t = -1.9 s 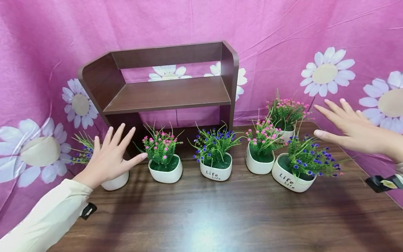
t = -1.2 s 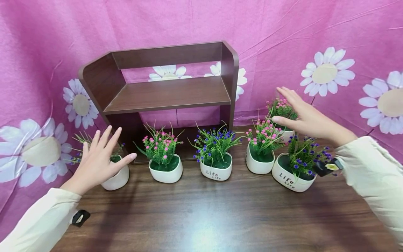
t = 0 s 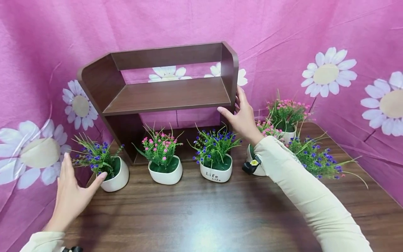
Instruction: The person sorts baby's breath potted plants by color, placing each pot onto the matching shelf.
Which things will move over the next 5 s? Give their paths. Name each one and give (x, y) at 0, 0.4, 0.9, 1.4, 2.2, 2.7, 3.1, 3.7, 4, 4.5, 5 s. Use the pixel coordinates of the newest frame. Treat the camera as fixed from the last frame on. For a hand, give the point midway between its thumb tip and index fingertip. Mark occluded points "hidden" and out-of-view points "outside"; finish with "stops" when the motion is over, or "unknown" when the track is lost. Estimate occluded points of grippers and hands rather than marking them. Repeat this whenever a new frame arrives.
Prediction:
blue baby's breath in white pot: (109, 169) (109, 169) (109, 169) (109, 169) (109, 168) (109, 167) (109, 167) (104, 169) (102, 164) (96, 140) (92, 104)
left hand: (84, 165) (72, 178) (84, 183) (100, 182) (108, 175) (108, 174) (108, 175) (107, 179) (108, 173) (105, 151) (102, 115)

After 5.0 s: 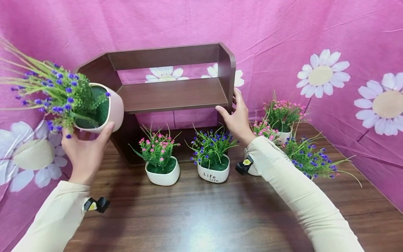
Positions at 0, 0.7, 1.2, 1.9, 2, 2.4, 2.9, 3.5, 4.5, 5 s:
blue baby's breath in white pot: (89, 104) (108, 73) (120, 74) (126, 77) stops
left hand: (98, 115) (110, 81) (121, 76) (127, 80) (127, 80) (127, 80) (126, 83) (120, 86) (163, 134) (188, 161)

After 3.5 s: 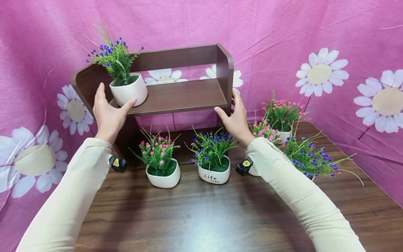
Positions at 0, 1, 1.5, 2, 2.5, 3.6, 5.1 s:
left hand: (119, 89) (162, 136) (187, 162) (199, 172) (202, 169) (209, 170) (209, 174)

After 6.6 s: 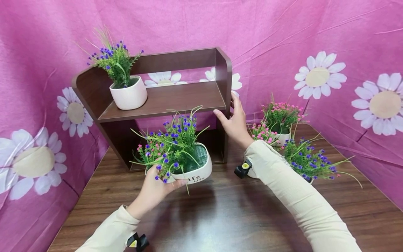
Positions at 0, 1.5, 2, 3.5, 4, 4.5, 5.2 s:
blue baby's breath in white 'Life' pot: (184, 156) (165, 87) (159, 78) (163, 78) (165, 78) stops
left hand: (186, 172) (168, 102) (160, 88) (161, 89) (164, 89) stops

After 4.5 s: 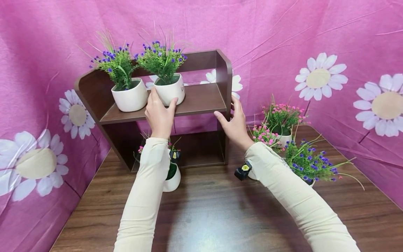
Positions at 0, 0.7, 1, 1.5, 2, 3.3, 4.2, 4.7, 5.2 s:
pink baby's breath in white pot: (169, 170) (169, 170) (169, 170) (169, 170) (169, 170) (161, 168) (159, 170) (158, 160) (150, 145)
left hand: (168, 90) (167, 90) (161, 94) (140, 118) (128, 147) (156, 176) (155, 178) (154, 168) (150, 153)

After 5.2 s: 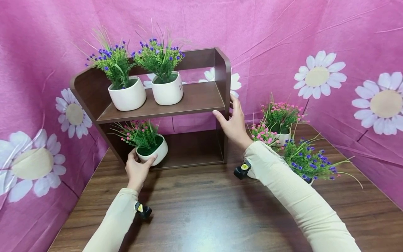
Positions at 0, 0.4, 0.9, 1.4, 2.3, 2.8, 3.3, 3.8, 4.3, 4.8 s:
left hand: (148, 152) (148, 149) (148, 149) (149, 150) (149, 151) (149, 155) (133, 154) (95, 118) (102, 108) (102, 108)

